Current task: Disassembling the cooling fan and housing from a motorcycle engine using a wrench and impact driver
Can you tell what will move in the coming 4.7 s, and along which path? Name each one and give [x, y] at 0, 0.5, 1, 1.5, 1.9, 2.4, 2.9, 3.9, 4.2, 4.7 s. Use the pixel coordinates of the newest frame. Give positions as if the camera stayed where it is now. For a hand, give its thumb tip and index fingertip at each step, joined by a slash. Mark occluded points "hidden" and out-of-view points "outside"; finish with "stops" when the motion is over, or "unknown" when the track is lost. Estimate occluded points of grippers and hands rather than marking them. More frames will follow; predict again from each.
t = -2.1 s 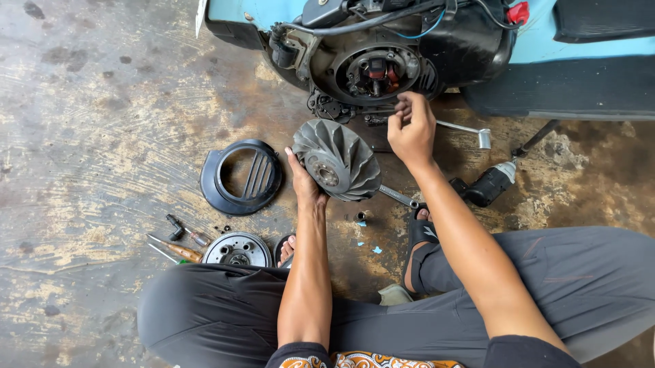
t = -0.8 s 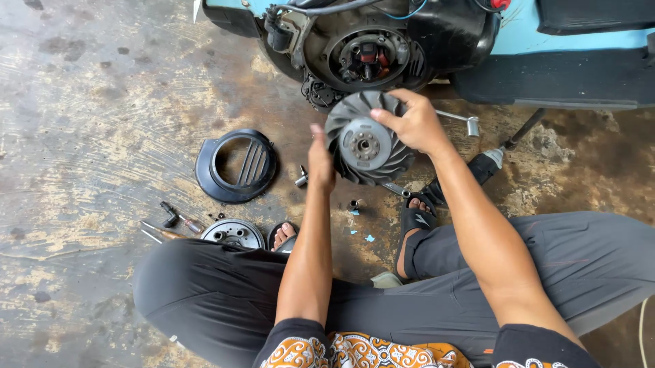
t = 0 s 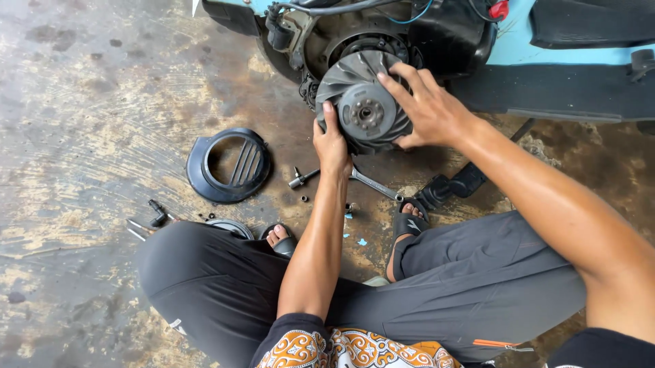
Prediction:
grey finned cooling fan flywheel: [365, 104] [377, 78] [371, 79] [366, 76] [364, 75] [358, 70] [371, 69] [361, 72] stops
small metal nut: [304, 198] [304, 198] [304, 198] [304, 198] [304, 198] [304, 198] [304, 198] [304, 198] [304, 198] [311, 173]
small metal washer: hidden hidden hidden hidden hidden hidden hidden [327, 164] [325, 178] [333, 155]
left hand: [327, 105]/[336, 109] [344, 90]/[336, 93] [338, 93]/[329, 91] [339, 94]/[324, 90] [340, 85]/[327, 89] [336, 81]/[332, 87] [350, 75]/[334, 73] [264, 108]/[273, 114] [264, 156]/[269, 159] [294, 188]/[294, 191]
right hand: [403, 138]/[381, 73] [418, 111]/[386, 47] [409, 111]/[379, 55] [409, 87]/[376, 65] [406, 65]/[367, 61] [394, 68]/[367, 51] [395, 73]/[390, 52] [332, 161]/[326, 155] [323, 177]/[324, 171] [326, 171]/[328, 163]

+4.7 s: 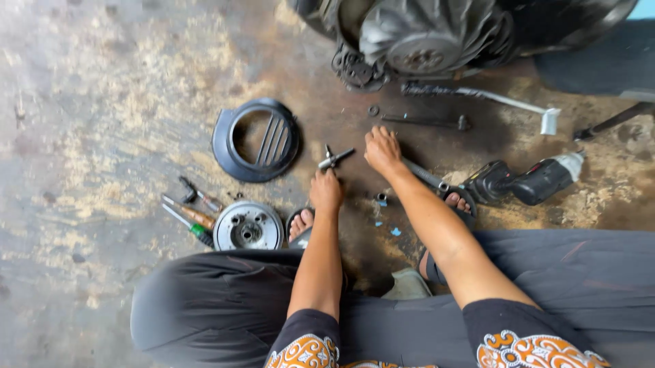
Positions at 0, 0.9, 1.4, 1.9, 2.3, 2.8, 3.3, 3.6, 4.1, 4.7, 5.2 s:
small metal nut: [350, 177] [376, 119] [386, 118] [397, 109] [415, 106] [439, 110] [439, 92] [435, 87] stops
small metal washer: [378, 143] [421, 78] [423, 76] [420, 76] hidden hidden hidden hidden hidden hidden hidden
left hand: [331, 178]/[331, 178] [378, 121]/[372, 112] [386, 121]/[377, 109] [391, 111]/[381, 100] [403, 109]/[385, 92] [415, 117]/[410, 101] [376, 106]/[378, 102] [367, 108]/[370, 106] [365, 109]/[370, 106] stops
right hand: [368, 152]/[371, 142] [422, 77]/[424, 83] [419, 76]/[427, 76] [418, 77]/[422, 74] [426, 104]/[423, 96] [416, 116]/[424, 97] [417, 93]/[431, 87] [416, 86]/[430, 79] stops

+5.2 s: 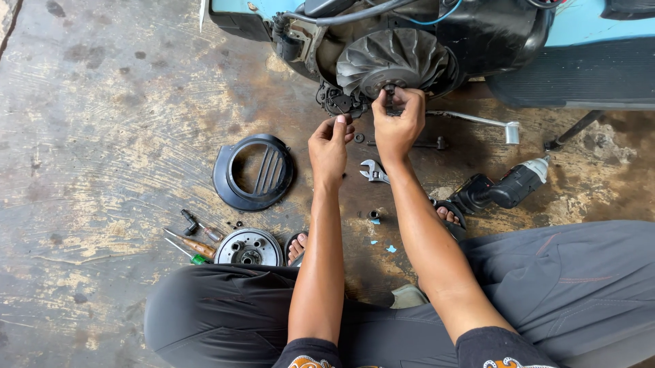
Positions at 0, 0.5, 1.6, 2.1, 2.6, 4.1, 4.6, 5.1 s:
deep metal socket: [375, 215] [375, 215] [375, 215] [375, 215] [375, 215] [389, 100] [387, 92] [387, 98]
left hand: [340, 119]/[345, 117] [339, 118]/[344, 116] [337, 118]/[342, 117] [340, 119]/[346, 118] [320, 125]/[331, 124] [332, 116]/[340, 116] stops
right hand: [384, 92]/[394, 91] [384, 90]/[393, 94] [378, 92]/[390, 99] [382, 92]/[388, 106] [389, 91]/[389, 110] [378, 103]/[397, 97] [387, 92]/[381, 103] [399, 89]/[374, 99]

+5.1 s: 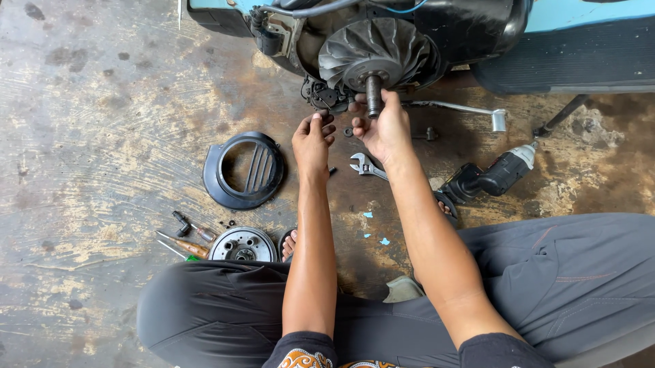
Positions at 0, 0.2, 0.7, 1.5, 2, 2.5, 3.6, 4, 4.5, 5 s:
cordless impact driver: [504, 173] [504, 173] [504, 173] [517, 188] [526, 173] [464, 173] [440, 176] [439, 182] [432, 183] [427, 182]
deep metal socket: [374, 96] [372, 97] [377, 101] [408, 115] [416, 110] [389, 111] [408, 101] [415, 105] [410, 109] [407, 106]
left hand: [317, 116]/[325, 114] [317, 117]/[325, 114] [335, 97]/[353, 105] [416, 111]/[405, 120] [423, 108]/[401, 95] [396, 110]/[380, 89] [405, 108]/[403, 114] [404, 108]/[406, 112] [396, 109]/[406, 114] [394, 107]/[396, 114]
right hand: [385, 85]/[361, 97] [377, 83]/[361, 97] [411, 139]/[408, 140] [494, 179]/[502, 180] [480, 173]/[476, 139] [424, 176]/[425, 164] [409, 177]/[418, 165] [414, 178]/[427, 166] [415, 181]/[428, 161] [403, 184]/[418, 169]

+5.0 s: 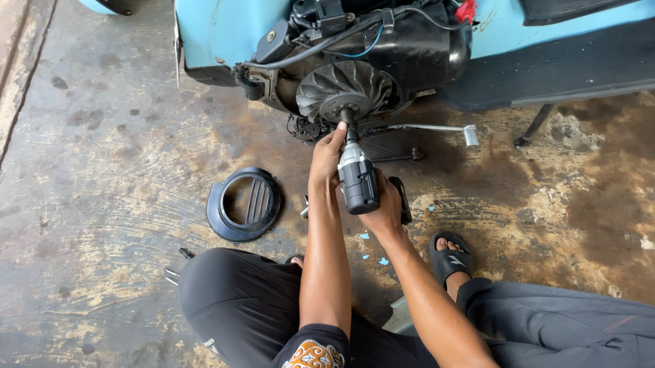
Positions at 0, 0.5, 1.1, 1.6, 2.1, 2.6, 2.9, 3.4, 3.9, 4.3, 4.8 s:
cordless impact driver: [358, 182] [355, 185] [355, 186] [352, 180] [352, 176] [354, 175] [357, 174] [356, 185] [431, 197] [466, 200] [483, 177]
deep metal socket: [349, 125] [338, 128] [333, 133] [326, 127] [331, 120] [337, 117] [343, 116] [351, 136] [447, 156] [508, 160] [530, 140]
left hand: [341, 128]/[347, 134] [340, 127]/[346, 131] [297, 105]/[310, 123] [299, 101]/[298, 124] [300, 97]/[296, 120] [301, 95]/[297, 119] [303, 94]/[301, 118] [343, 116]/[339, 133] [364, 159]/[362, 170] [373, 164]/[372, 172] [369, 161]/[369, 168]
right hand: [352, 191]/[364, 177] [354, 191]/[367, 176] [342, 189]/[355, 181] [342, 185]/[354, 181] [352, 182]/[363, 175] [354, 181]/[363, 176] [354, 180]/[364, 173] [359, 194]/[369, 168] [396, 209]/[410, 185] [419, 194]/[440, 179] [445, 169]/[471, 165]

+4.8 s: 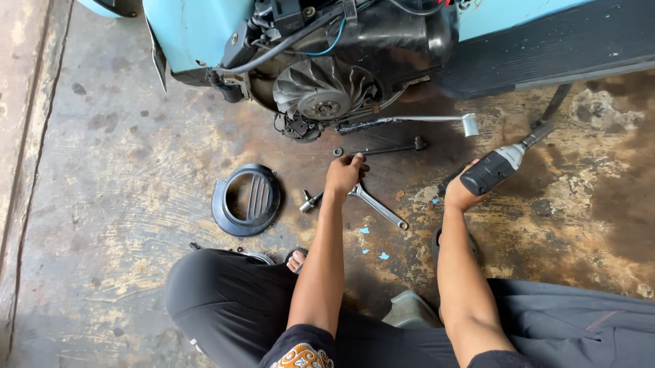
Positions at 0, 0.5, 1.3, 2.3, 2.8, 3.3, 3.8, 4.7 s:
black round slotted fan cover: [247, 199] [247, 199] [247, 199] [241, 201] [229, 207] [246, 211] [291, 144] [299, 121]
cordless impact driver: [488, 172] [484, 172] [468, 178] stops
deep metal socket: [538, 134] [530, 138] [431, 188] [431, 188] [431, 188] [431, 188] hidden hidden
left hand: [359, 156]/[362, 163] [350, 161]/[352, 167] [291, 187]/[294, 189] [223, 215]/[209, 233] [203, 222]/[187, 233] [212, 222]/[183, 202] [255, 170]/[210, 146] [266, 150]/[212, 126]
right hand: [449, 160]/[479, 154] [464, 161]/[497, 165] [313, 183]/[313, 180] [267, 184]/[267, 179] [263, 186]/[265, 183] [275, 191]/[281, 181] [315, 137]/[323, 112] [358, 121]/[357, 102]

